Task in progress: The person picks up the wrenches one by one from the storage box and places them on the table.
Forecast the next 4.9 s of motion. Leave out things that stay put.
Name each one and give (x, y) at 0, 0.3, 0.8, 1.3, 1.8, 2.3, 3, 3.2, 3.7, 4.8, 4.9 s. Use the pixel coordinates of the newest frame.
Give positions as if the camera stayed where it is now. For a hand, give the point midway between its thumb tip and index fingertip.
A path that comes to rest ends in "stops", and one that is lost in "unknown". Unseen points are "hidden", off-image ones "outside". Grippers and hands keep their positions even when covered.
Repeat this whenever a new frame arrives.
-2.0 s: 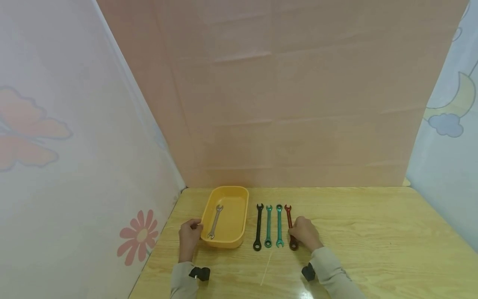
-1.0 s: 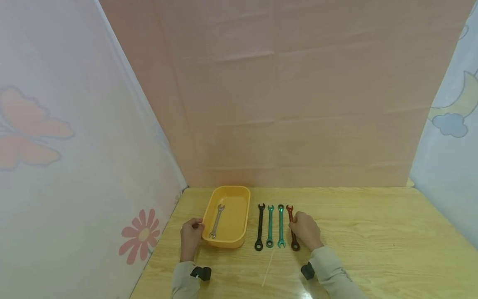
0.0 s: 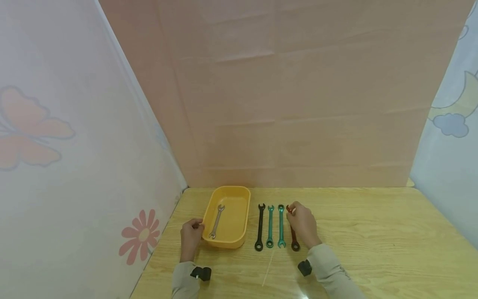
right hand: (294, 214) (293, 213) (292, 209) (289, 206) (288, 205) (284, 203) (278, 200) (276, 199) (271, 198) (260, 199) (259, 199)

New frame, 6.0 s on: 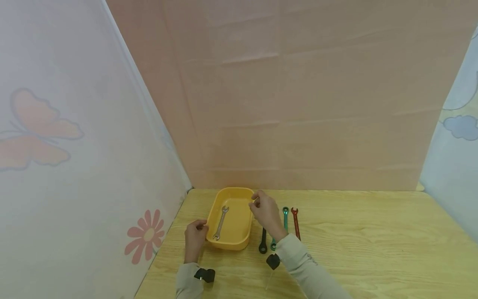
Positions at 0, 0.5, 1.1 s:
right hand: (254, 203) (249, 204) (244, 207)

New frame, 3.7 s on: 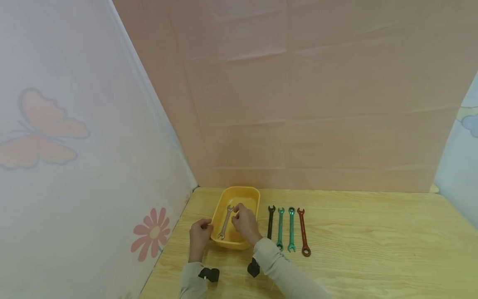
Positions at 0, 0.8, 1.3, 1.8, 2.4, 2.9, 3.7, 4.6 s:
right hand: (236, 218) (231, 217) (230, 220) (227, 228) (232, 230) (239, 224) (238, 233) (239, 231)

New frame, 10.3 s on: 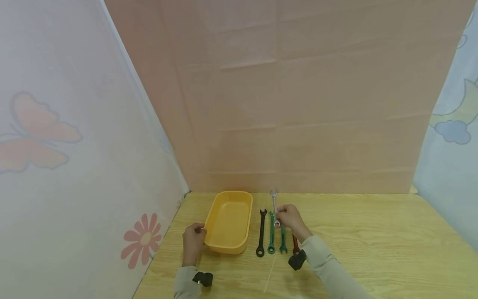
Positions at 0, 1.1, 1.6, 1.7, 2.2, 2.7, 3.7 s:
silver wrench: (276, 208) (286, 215) (292, 219) (293, 219) (298, 223) (302, 227) (304, 230)
right hand: (279, 216) (291, 223) (297, 226) (298, 227) (303, 232) (308, 236) (311, 240)

